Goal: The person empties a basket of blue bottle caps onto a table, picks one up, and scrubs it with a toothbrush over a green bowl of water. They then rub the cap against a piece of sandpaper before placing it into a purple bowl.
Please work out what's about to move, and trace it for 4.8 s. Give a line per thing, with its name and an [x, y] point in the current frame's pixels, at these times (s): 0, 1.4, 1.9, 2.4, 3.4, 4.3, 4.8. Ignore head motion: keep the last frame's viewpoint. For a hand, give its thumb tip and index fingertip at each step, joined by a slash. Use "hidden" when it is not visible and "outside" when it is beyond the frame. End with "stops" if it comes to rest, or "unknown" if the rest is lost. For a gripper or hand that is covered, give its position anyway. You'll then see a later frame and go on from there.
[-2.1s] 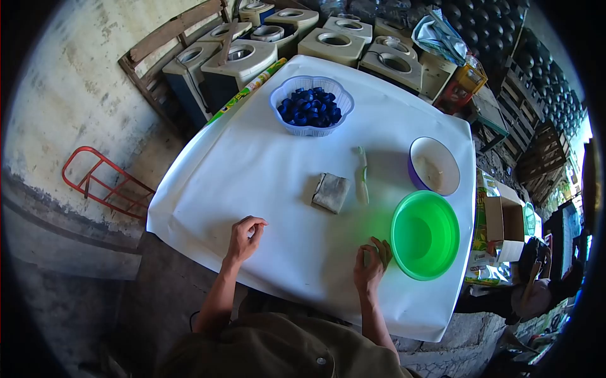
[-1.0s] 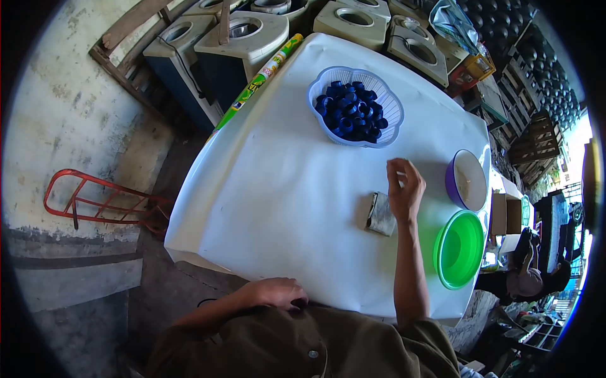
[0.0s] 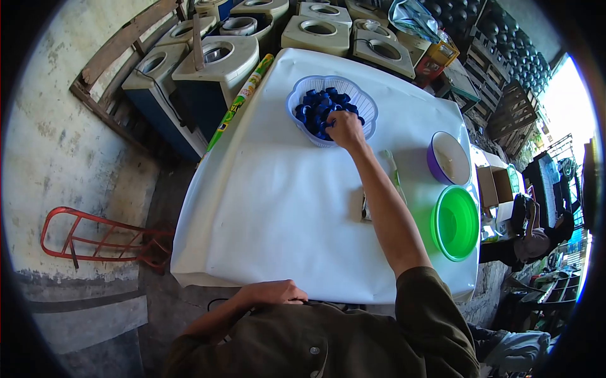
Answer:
pile of blue bottle caps: [325, 111] [321, 117] [324, 116] [327, 133] [328, 158] stops
left hand: [302, 306]/[305, 304] [296, 132]/[294, 121] [291, 125]/[291, 111] [292, 129]/[280, 105] [290, 135]/[278, 111] [279, 131]/[268, 110] [289, 131]/[271, 109]
right hand: [330, 127]/[331, 120] [372, 153]/[372, 154] [351, 148]/[352, 140] [358, 153]/[359, 143] [365, 147]/[371, 142] [365, 130]/[371, 126] [345, 128]/[348, 116]

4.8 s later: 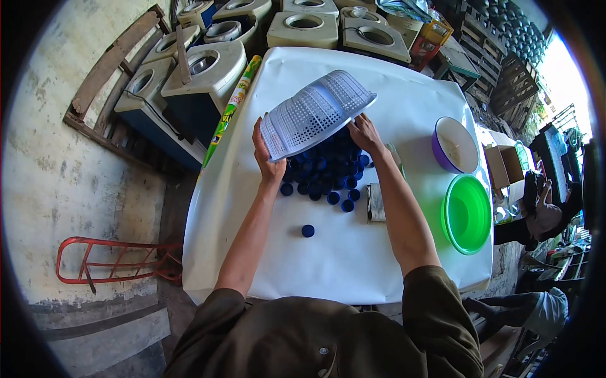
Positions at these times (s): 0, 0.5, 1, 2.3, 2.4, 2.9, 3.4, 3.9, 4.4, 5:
light blue plastic basket: [316, 114] [275, 96] [268, 91] [352, 90] [368, 91] [379, 90] [353, 89] stops
single blue bottle cap: [308, 231] [308, 231] [308, 231] [308, 231] [308, 231] [308, 231] [309, 230] [312, 227] [313, 216] [343, 215]
purple bowl with white inside: [455, 146] [455, 146] [455, 146] [455, 146] [455, 146] [455, 146] [455, 146] [450, 143] [415, 130] [414, 132]
green and white toothbrush: [400, 165] [400, 165] [400, 165] [400, 165] [400, 165] [400, 165] [400, 165] [400, 165] [400, 165] [404, 184]
left hand: [281, 138]/[259, 118] [256, 130]/[240, 125] [253, 124]/[248, 122] [308, 112]/[306, 114] [309, 127]/[305, 123] [318, 239]/[312, 218] [311, 240]/[312, 226] [315, 234]/[314, 223] [313, 222]/[315, 214] [331, 214]/[340, 203]
right hand: [342, 125]/[344, 111] [314, 126]/[314, 119] [387, 147]/[386, 138] [389, 119]/[386, 123] [400, 122]/[396, 126] [398, 110]/[392, 117] [396, 107]/[393, 118] [430, 146]/[431, 146] [403, 150]/[402, 145] [410, 201]/[411, 192]

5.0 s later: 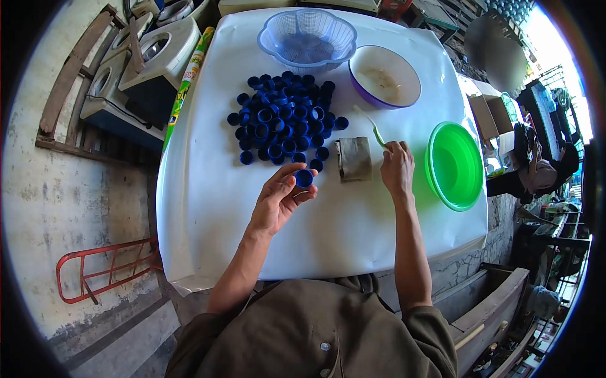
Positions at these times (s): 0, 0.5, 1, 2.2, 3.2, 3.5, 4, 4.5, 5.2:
single blue bottle cap: [304, 178] [448, 159] [472, 171] [395, 215] [320, 213] [408, 195] [442, 177] [445, 175] [453, 166]
green and white toothbrush: [379, 136] [416, 205] [418, 195] [422, 155] [414, 163] [421, 182] [418, 192] [417, 193] [413, 193]
gray folded sandpaper: [354, 159] [354, 159] [354, 159] [372, 184] [360, 193] [391, 195] stops
left hand: [291, 177]/[302, 164] [447, 168]/[453, 150] [467, 176]/[471, 165] [389, 200]/[393, 209] [339, 208]/[321, 209] [416, 194]/[408, 194] [437, 182]/[442, 166] [442, 183]/[442, 170] [450, 173]/[456, 162]
right hand: [388, 153]/[388, 144] [400, 222]/[402, 215] [391, 207]/[396, 193] [383, 156]/[386, 163] [373, 179]/[384, 173] [387, 197]/[396, 192] [398, 215]/[400, 204] [401, 216]/[402, 210] [398, 215]/[396, 207]

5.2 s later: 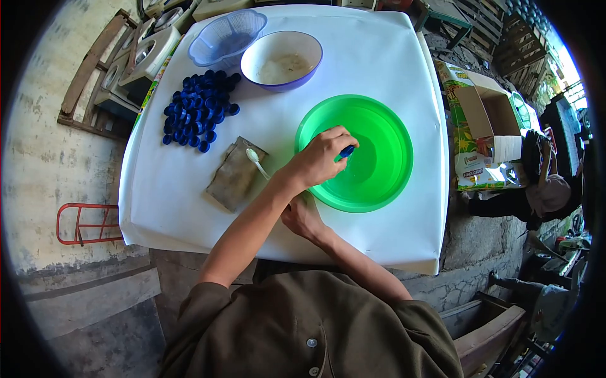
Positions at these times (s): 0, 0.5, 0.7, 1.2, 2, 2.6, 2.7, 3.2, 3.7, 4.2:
single blue bottle cap: [347, 150] [352, 153] [353, 154] [333, 134] [337, 139] stops
green and white toothbrush: [265, 175] [271, 173] [271, 174] [384, 190] [386, 172] [383, 176] [374, 174] [361, 166] stops
left hand: [346, 160]/[355, 145] [353, 163]/[356, 143] [355, 165]/[359, 144] [335, 144]/[340, 127] [339, 144]/[340, 128] [322, 121]/[338, 141] [324, 120]/[335, 144] [328, 122]/[339, 146] [328, 124]/[339, 131] [329, 127]/[338, 133]
right hand: [280, 203]/[279, 194] [282, 206]/[281, 200] [294, 209]/[297, 210] [394, 211]/[396, 204] [394, 189]/[394, 184] [387, 202]/[388, 184] [379, 202]/[380, 175] [370, 201]/[369, 168] [364, 201]/[366, 165] [370, 201]/[369, 164]

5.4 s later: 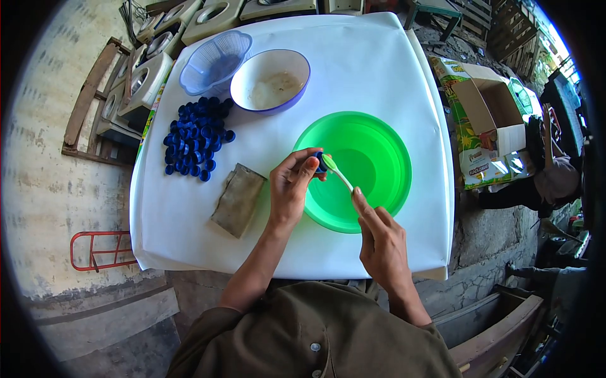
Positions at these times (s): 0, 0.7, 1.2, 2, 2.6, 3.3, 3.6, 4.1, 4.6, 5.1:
left hand: [315, 159]/[322, 151] [325, 166]/[320, 146] [323, 168]/[318, 146] [307, 164]/[306, 142] [301, 159]/[312, 142] [316, 158]/[332, 147] [312, 159]/[328, 151] [312, 160]/[328, 153] [319, 167]/[334, 156] [321, 160]/[336, 160]
right hand: [364, 220]/[358, 187] [364, 217]/[362, 181] [362, 220]/[358, 187] [358, 218]/[354, 183] [364, 216]/[357, 183] [351, 205]/[351, 185] [350, 203]/[351, 191] [356, 195]/[357, 185] [360, 194]/[362, 185] [357, 197]/[358, 189]

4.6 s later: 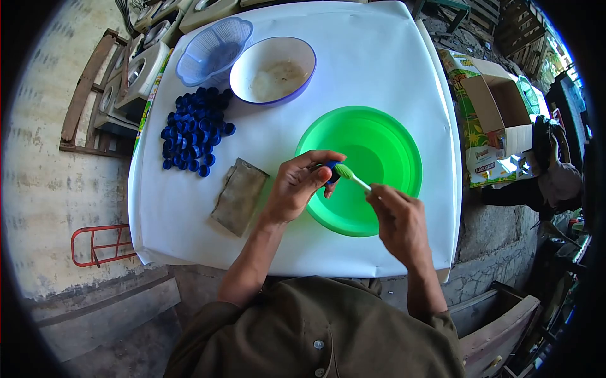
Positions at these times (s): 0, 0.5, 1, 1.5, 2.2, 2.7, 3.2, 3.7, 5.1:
green and white toothbrush: [365, 187] [360, 190] [360, 190] [364, 189] [356, 198] [354, 197] [352, 196] [358, 191] [380, 187]
left hand: [326, 170]/[342, 158] [329, 163]/[345, 161] [331, 159]/[344, 168] [333, 173]/[346, 164] [326, 171]/[342, 159] [326, 168]/[340, 157] [323, 165]/[341, 161] [329, 158]/[346, 170] [340, 183]/[339, 157]
right hand: [369, 199]/[371, 190] [365, 202]/[367, 193] [367, 202]/[367, 195] [369, 201]/[370, 195] [360, 211]/[360, 204] [356, 213]/[357, 207] [356, 211]/[356, 202] [364, 201]/[366, 191] [384, 207]/[386, 186]

